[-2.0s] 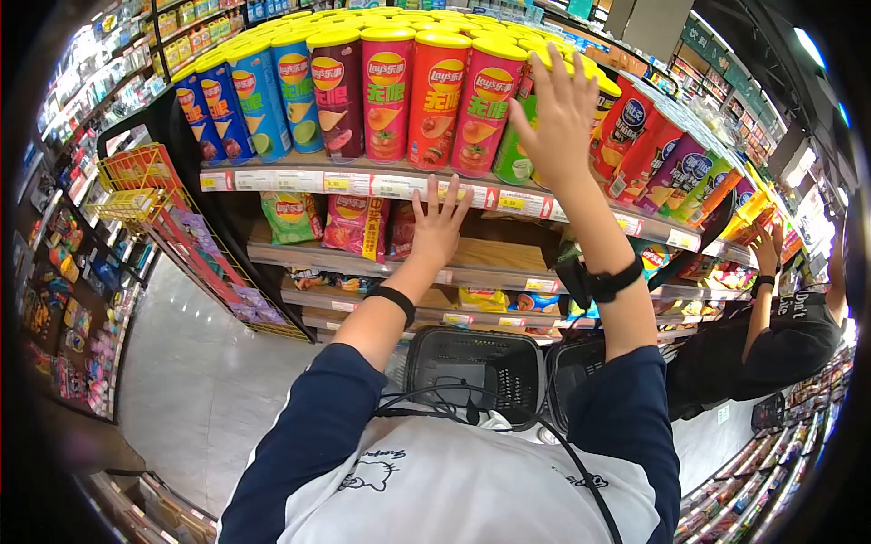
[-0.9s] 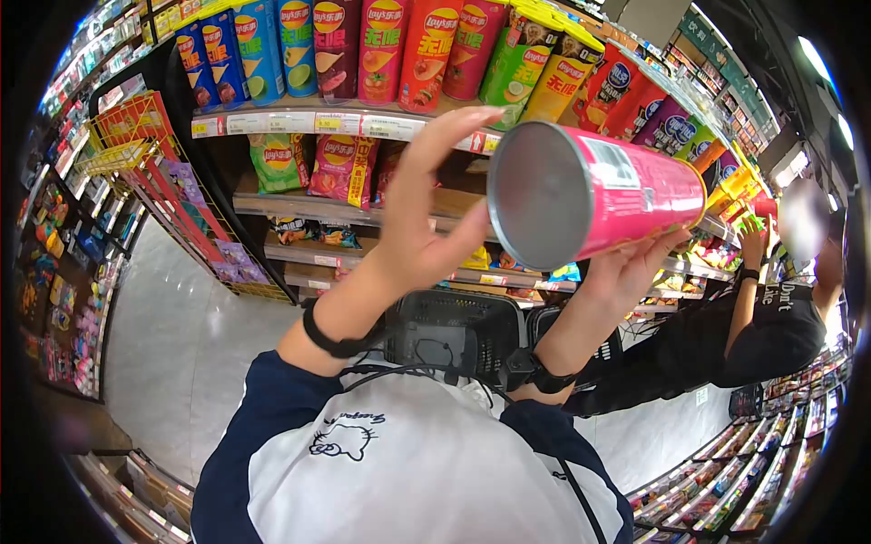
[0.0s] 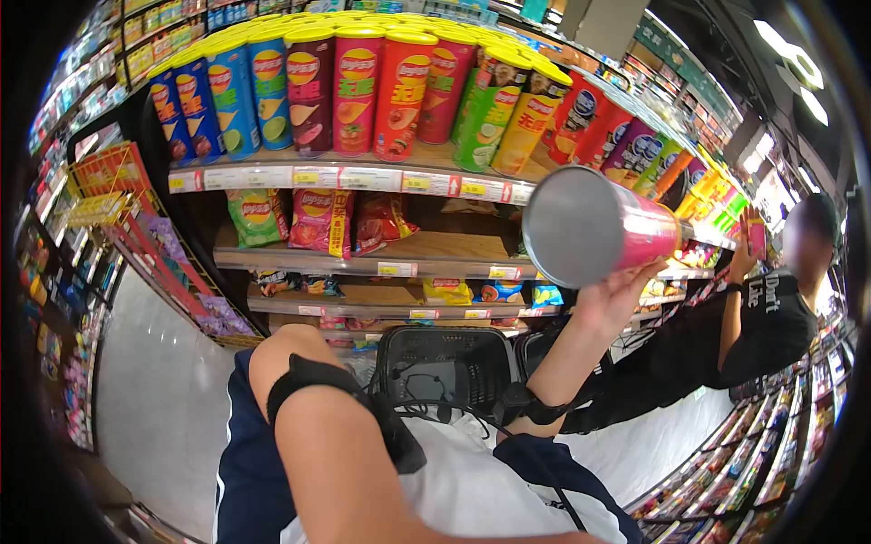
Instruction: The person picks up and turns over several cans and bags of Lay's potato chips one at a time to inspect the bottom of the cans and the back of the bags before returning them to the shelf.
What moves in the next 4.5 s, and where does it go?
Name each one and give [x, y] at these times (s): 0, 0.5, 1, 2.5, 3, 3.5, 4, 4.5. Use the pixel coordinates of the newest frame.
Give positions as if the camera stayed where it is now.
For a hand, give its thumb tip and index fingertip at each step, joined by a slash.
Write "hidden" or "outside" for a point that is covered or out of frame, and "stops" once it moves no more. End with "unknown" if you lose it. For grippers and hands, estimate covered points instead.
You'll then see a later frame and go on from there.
pink Lay's can: [612, 228] [498, 103] [451, 98] stops
red-orange Lay's can: [401, 95] [401, 95] [401, 95] [539, 147] [509, 202] [547, 202] [494, 135] [426, 81]
left hand: [643, 467]/[672, 469] [432, 132]/[444, 130] [398, 177]/[411, 141] [398, 176]/[411, 146] [398, 172]/[412, 147] [397, 171]/[408, 147] [397, 174]/[404, 152] [397, 172]/[407, 142]
right hand: [668, 273]/[659, 234] [514, 108]/[566, 91] [449, 84]/[491, 58] [624, 182]/[615, 159] [575, 186]/[539, 159] [565, 185]/[531, 161] [555, 154]/[581, 156] [427, 83]/[470, 61]

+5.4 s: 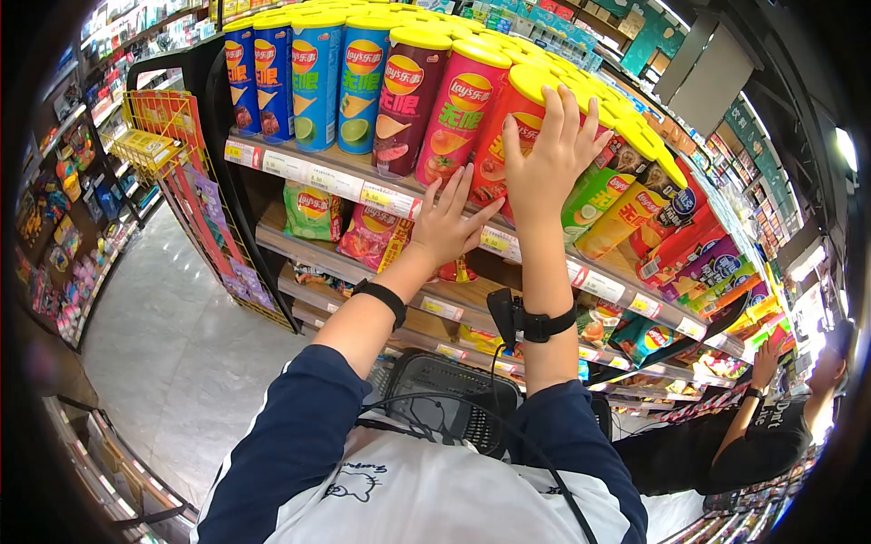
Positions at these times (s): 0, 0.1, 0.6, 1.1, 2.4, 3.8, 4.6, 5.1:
pink Lay's can: [459, 114] [459, 114] [459, 114] [459, 114] [459, 114] [607, 298] [631, 369] [535, 196]
left hand: [479, 222]/[502, 199] [479, 222]/[503, 198] [478, 223]/[503, 198] [479, 222]/[498, 203] [483, 230]/[490, 201] [524, 286]/[536, 238] [605, 511]/[680, 460] [421, 217]/[391, 134]
right hand: [512, 120]/[546, 94] [511, 120]/[546, 91] [512, 110]/[551, 84] [513, 110]/[555, 82] [469, 114]/[528, 66] [724, 395]/[724, 377] [601, 350]/[578, 324] [641, 235]/[658, 233]

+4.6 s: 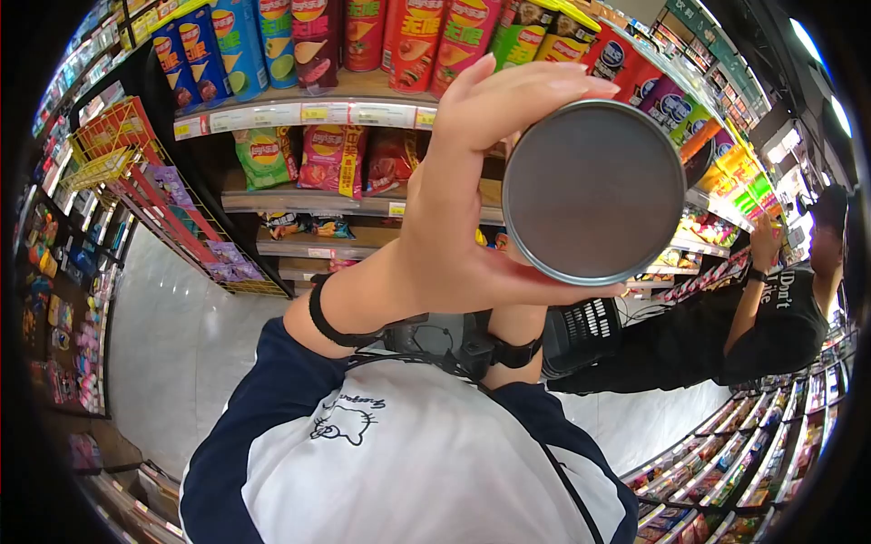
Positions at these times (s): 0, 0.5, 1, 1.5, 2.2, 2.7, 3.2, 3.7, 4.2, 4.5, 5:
pink Lay's can: [593, 193] [435, 49] [349, 12] [353, 9] stops
maroon Lay's can: [316, 38] [316, 38] [316, 38] [316, 38] [272, 66] [336, 78] [288, 103] [312, 71] [298, 18] [295, 11] [298, 9]
left hand: [592, 280]/[571, 76] [343, 89]/[303, 36] [324, 65]/[288, 38] [327, 70]/[284, 43] [339, 84]/[311, 46] [261, 113]/[221, 50] [204, 102]/[160, 41] [254, 102]/[221, 42] [310, 96]/[288, 65] [321, 97]/[310, 66] [323, 100]/[325, 74]
right hand: [562, 189]/[532, 171] [528, 36]/[551, 39] outside outside [225, 82]/[243, 16] [421, 90]/[448, 54] [373, 73]/[364, 48] [399, 54]/[401, 46] [292, 18]/outside [293, 3]/outside outside

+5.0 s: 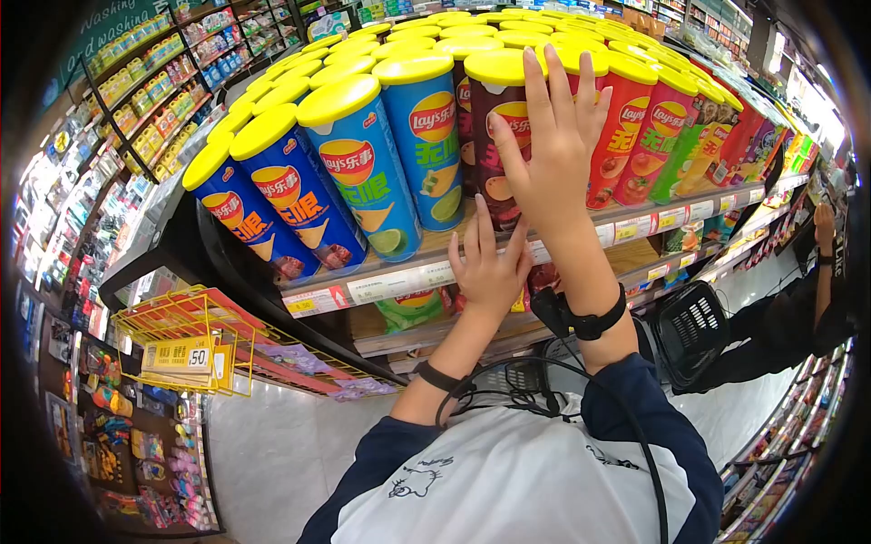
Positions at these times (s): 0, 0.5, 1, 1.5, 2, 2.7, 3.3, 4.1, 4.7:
light blue Lay's can: [427, 141] [427, 141] [458, 185] [610, 273] [597, 316] [626, 248] [493, 166] [426, 149] [425, 161]
left hand: [522, 244]/[524, 213] [521, 242]/[498, 217] [533, 253]/[503, 214] [588, 396]/[474, 292] [646, 435]/[532, 425] [456, 262]/[364, 234] [407, 222]/[371, 203] [407, 221]/[369, 206] [408, 220]/[375, 202]
right hand: [498, 117]/[525, 56] [404, 132]/[390, 71] [442, 222]/[489, 170] [732, 254]/[706, 212] [615, 240]/[547, 219] [730, 331]/[770, 270] [493, 180]/[586, 131] [410, 129]/[449, 78] [423, 139]/[436, 85]

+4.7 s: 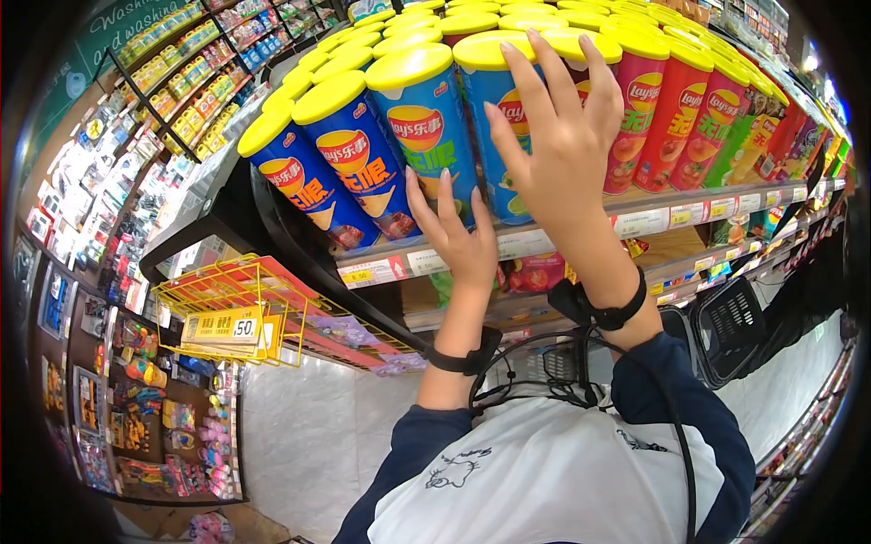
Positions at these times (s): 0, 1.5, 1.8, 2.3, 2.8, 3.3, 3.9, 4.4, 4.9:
light blue lime Lay's can: [429, 136] [425, 136] [472, 157] [681, 214] [713, 275] [687, 290] [606, 224] [453, 148] [426, 143]
left hand: [474, 191]/[444, 170] [487, 199]/[435, 187] [494, 197]/[405, 203] [495, 199]/[456, 182] [687, 433]/[672, 372] [713, 453]/[718, 400] [534, 297]/[440, 247] [480, 242]/[442, 221] [479, 243]/[445, 219]
right hand: [500, 108]/[515, 55] [416, 152]/[430, 63] [445, 237]/[505, 128] [805, 268]/[781, 203] [760, 275]/[721, 221] [703, 261]/[652, 228] [730, 286]/[736, 207] [444, 198]/[487, 103] [412, 138]/[441, 65]

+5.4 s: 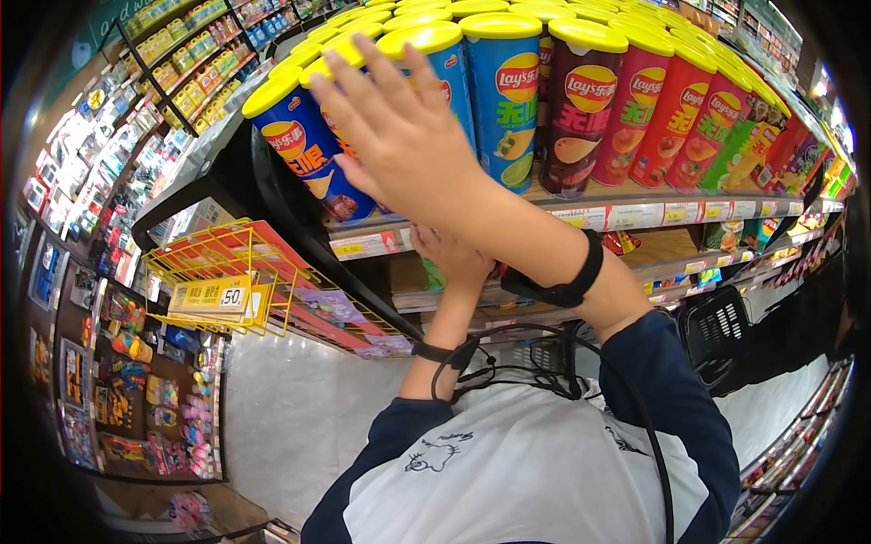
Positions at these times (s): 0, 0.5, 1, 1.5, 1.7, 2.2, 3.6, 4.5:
dark blue Lay's can: [343, 116] [352, 170] [541, 207] [660, 286] [652, 296] [573, 349] [627, 270] [389, 151]
left hand: [482, 222]/[453, 198] [491, 222]/[453, 190] [504, 298]/[449, 236] [651, 415]/[624, 256] [653, 430]/[636, 279] [635, 459]/[472, 311] [558, 378]/[484, 249] [427, 224]/[366, 204]
right hand: [348, 155]/[327, 84] [337, 230]/[321, 171] [697, 223]/[680, 183] [705, 235]/[654, 199] [700, 235]/[650, 196] [612, 322]/[629, 200] [695, 283]/[777, 271] [406, 230]/[424, 106]

